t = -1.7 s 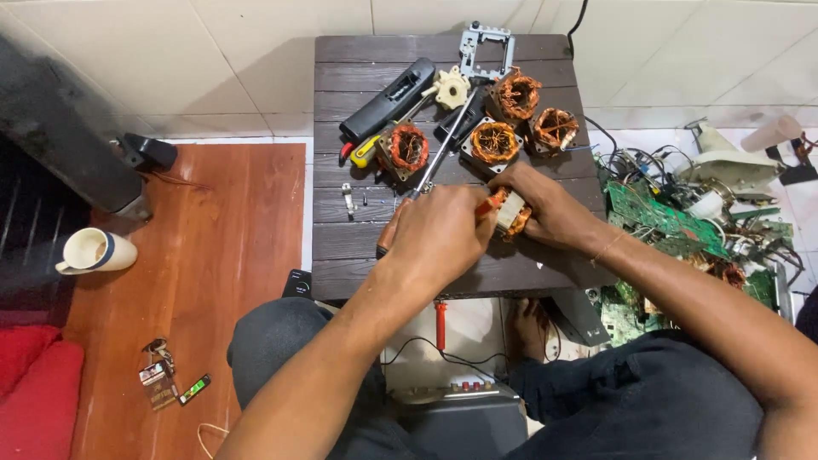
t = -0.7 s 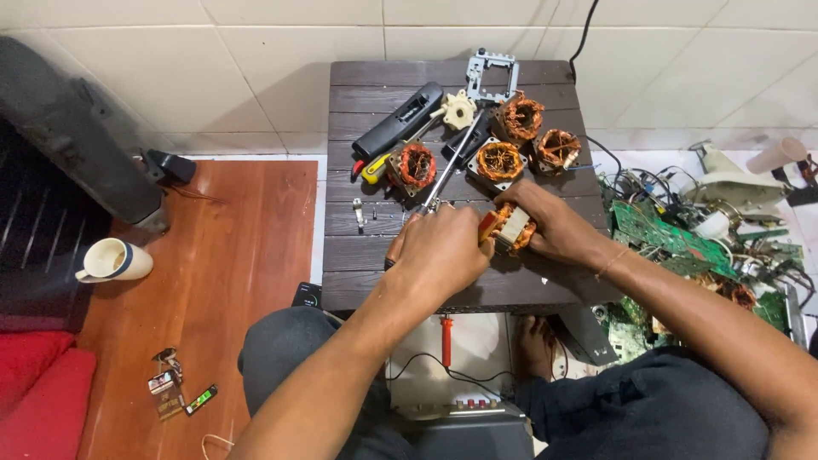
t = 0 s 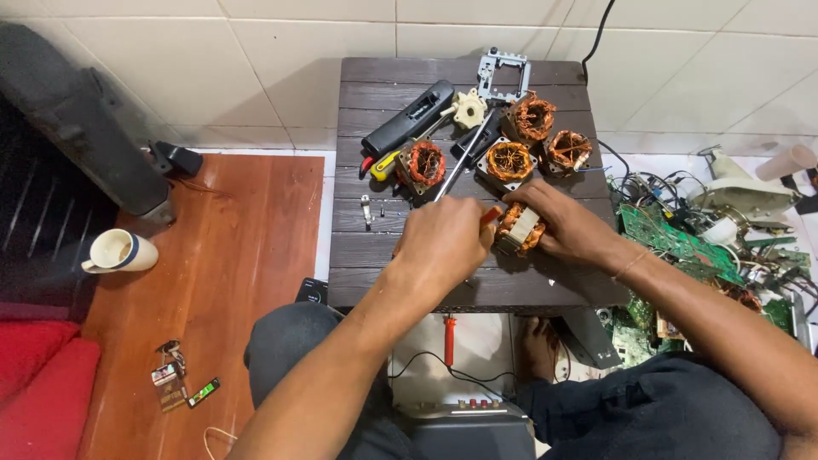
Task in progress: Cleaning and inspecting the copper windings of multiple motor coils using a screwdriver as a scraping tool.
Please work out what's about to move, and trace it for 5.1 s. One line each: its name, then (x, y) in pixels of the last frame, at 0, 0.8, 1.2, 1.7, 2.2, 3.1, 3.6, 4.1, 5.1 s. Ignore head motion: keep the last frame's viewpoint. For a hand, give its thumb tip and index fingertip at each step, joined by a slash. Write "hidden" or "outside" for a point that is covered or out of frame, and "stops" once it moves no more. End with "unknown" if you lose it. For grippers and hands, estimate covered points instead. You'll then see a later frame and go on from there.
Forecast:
copper-wound motor stator: (520, 227) (522, 221) (531, 220) (531, 222) (531, 221) (525, 218) (523, 234) (528, 219) (532, 216)
red and yellow screwdriver: (489, 217) (485, 207) (513, 224) (512, 226) (510, 221) (494, 220) (491, 215) (506, 220) (512, 227)
left hand: (484, 231)/(477, 238) (493, 203)/(501, 201) (507, 230)/(512, 220) (507, 232)/(508, 231) (508, 227)/(505, 233) (488, 241)/(483, 248) (498, 216)/(497, 212) (519, 220)/(517, 219) (527, 230)/(526, 224)
right hand: (529, 235)/(506, 199) (531, 223)/(511, 192) (527, 224)/(512, 192) (531, 231)/(515, 193) (531, 230)/(513, 192) (549, 222)/(521, 184) (541, 231)/(513, 209) (529, 216)/(519, 191) (519, 219)/(524, 197)

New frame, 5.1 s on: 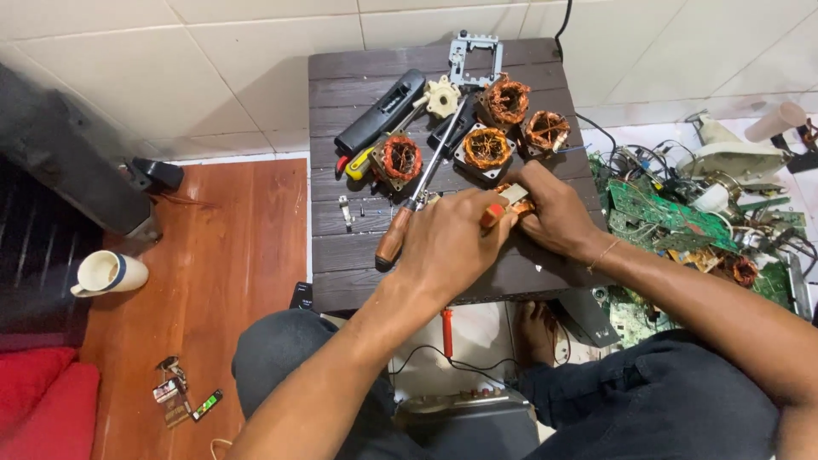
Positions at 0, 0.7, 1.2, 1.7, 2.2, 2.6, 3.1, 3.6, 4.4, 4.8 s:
red and yellow screwdriver: (491, 217) (480, 218) (487, 211) (479, 192) (494, 194) (496, 207) (489, 199) (492, 196) (488, 200) (490, 210)
left hand: (505, 219)/(505, 212) (482, 230)/(480, 233) (503, 219)/(505, 211) (485, 206)/(486, 197) (511, 199)/(509, 192) (503, 213)/(504, 206) (500, 215)/(498, 218) (502, 199)/(501, 198) (485, 217)/(481, 212) (490, 221)/(495, 215)
right hand: (502, 206)/(505, 183) (525, 208)/(507, 172) (517, 211)/(507, 168) (502, 239)/(489, 168) (498, 256)/(494, 188) (493, 251)/(491, 180) (492, 242)/(487, 174) (491, 236)/(486, 172) (501, 228)/(503, 171) (513, 195)/(503, 173)

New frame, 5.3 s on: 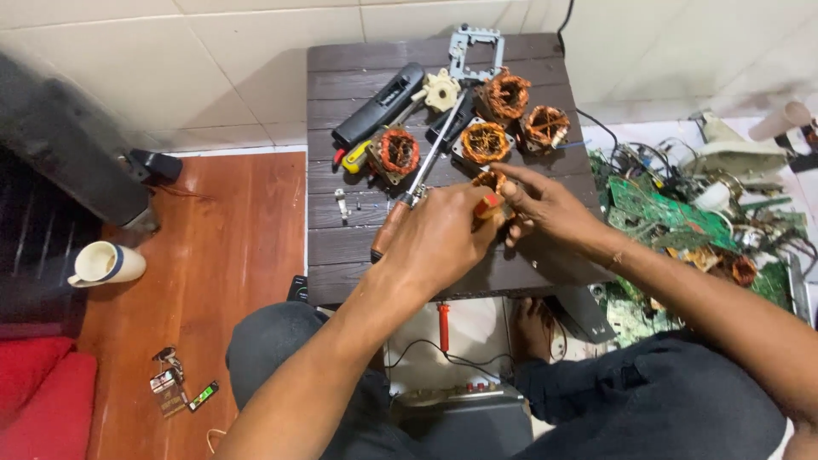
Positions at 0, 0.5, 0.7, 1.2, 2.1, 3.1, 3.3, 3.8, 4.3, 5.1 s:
copper-wound motor stator: (493, 195) (491, 196) (493, 197) (493, 195) (502, 207) (510, 210) stops
red and yellow screwdriver: (486, 207) (484, 209) (478, 201) (480, 204) (469, 196) (498, 216) (495, 217) (502, 221) (484, 204) (491, 226)
left hand: (490, 222)/(490, 226) (480, 227)/(482, 231) (475, 222)/(474, 229) (483, 229)/(482, 229) (465, 210)/(470, 210) (493, 233)/(493, 234) (489, 243)/(496, 244) (503, 239)/(509, 233) (486, 216)/(492, 212) (471, 236)/(478, 225)
right hand: (502, 184)/(494, 166) (503, 181)/(495, 163) (504, 183)/(496, 165) (506, 179)/(496, 164) (496, 207)/(491, 172) (510, 196)/(505, 184) stops

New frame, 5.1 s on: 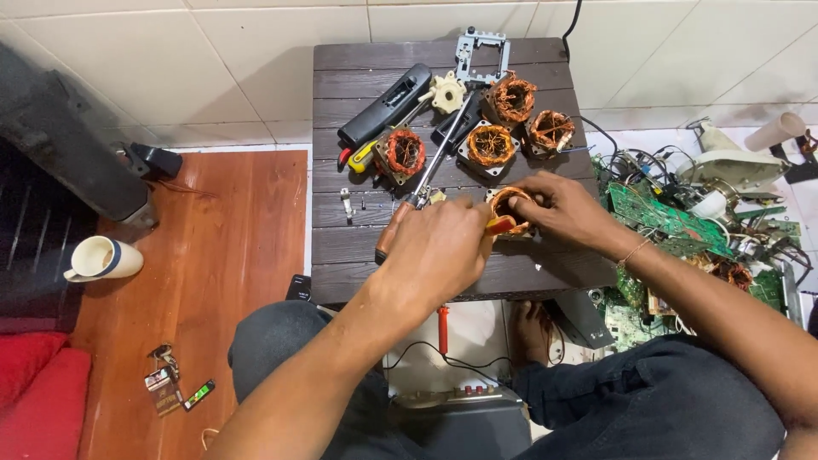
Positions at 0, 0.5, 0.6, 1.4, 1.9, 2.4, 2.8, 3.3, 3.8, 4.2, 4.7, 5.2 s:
red and yellow screwdriver: (496, 226) (474, 251) (471, 254) (461, 274) (459, 278) (461, 280) (461, 282) (462, 283) (465, 285) stops
left hand: (476, 236)/(483, 225) (455, 254)/(467, 249) (452, 259)/(464, 255) (432, 282)/(449, 278) (430, 287)/(447, 278) (430, 290)/(447, 278) (431, 291)/(448, 277) stops

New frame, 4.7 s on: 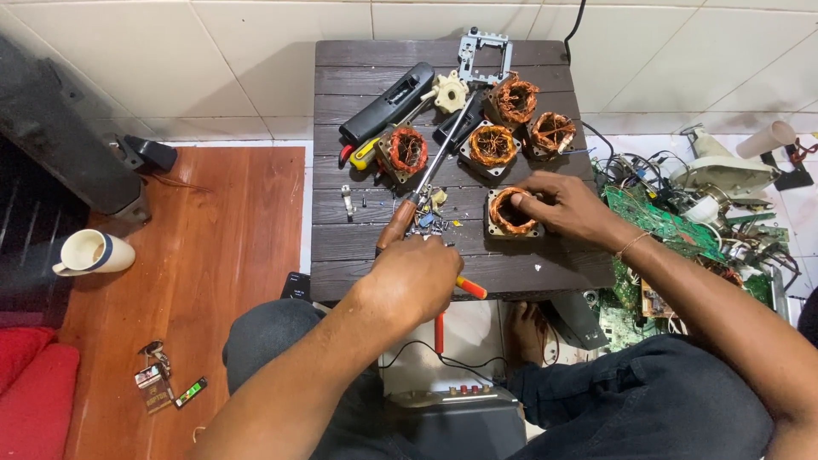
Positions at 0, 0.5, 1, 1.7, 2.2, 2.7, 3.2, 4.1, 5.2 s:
red and yellow screwdriver: (468, 286) (468, 286) (468, 287) (470, 291) (472, 294) (473, 298) (475, 300) (483, 313) (481, 310)
left hand: (437, 291)/(446, 277) (436, 293)/(445, 278) (436, 291)/(445, 278) (438, 292)/(446, 280) (440, 293)/(448, 281) (442, 291)/(446, 281) (444, 290)/(445, 283) (454, 286)/(446, 286) (450, 288)/(444, 290)

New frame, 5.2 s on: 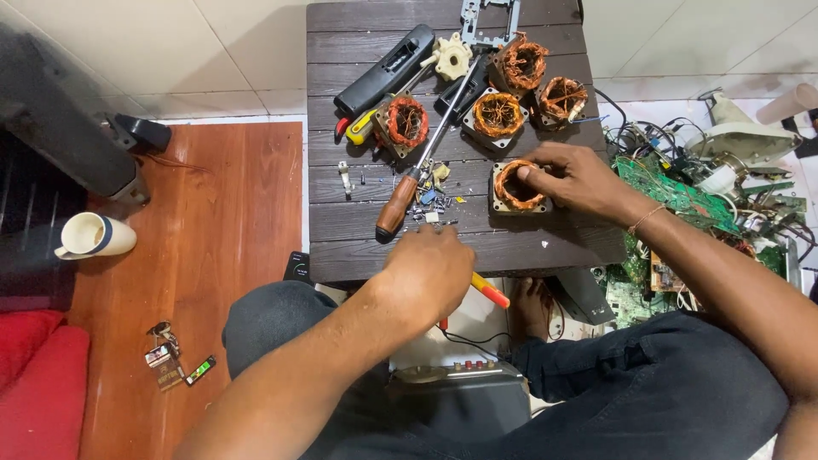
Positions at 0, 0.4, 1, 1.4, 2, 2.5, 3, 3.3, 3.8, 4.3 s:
red and yellow screwdriver: (486, 289) (501, 220) (514, 198) (512, 187) (517, 208) (512, 218) (513, 223) (498, 190) (500, 194) (520, 208)
left hand: (454, 267)/(447, 269) (488, 224)/(494, 213) (513, 208)/(522, 191) (510, 193)/(522, 170) (514, 219)/(530, 216) (508, 220)/(528, 207) (507, 224)/(527, 226) (517, 209)/(532, 207) (515, 206)/(521, 197) (509, 212)/(533, 205)
right hand: (519, 169)/(517, 168) (522, 168)/(519, 170) (529, 225)/(518, 159) (519, 222)/(512, 153) (516, 229)/(495, 168) (506, 233)/(496, 165) (508, 234)/(499, 168) (507, 233)/(505, 170) (506, 228)/(504, 164) (504, 229)/(503, 162)

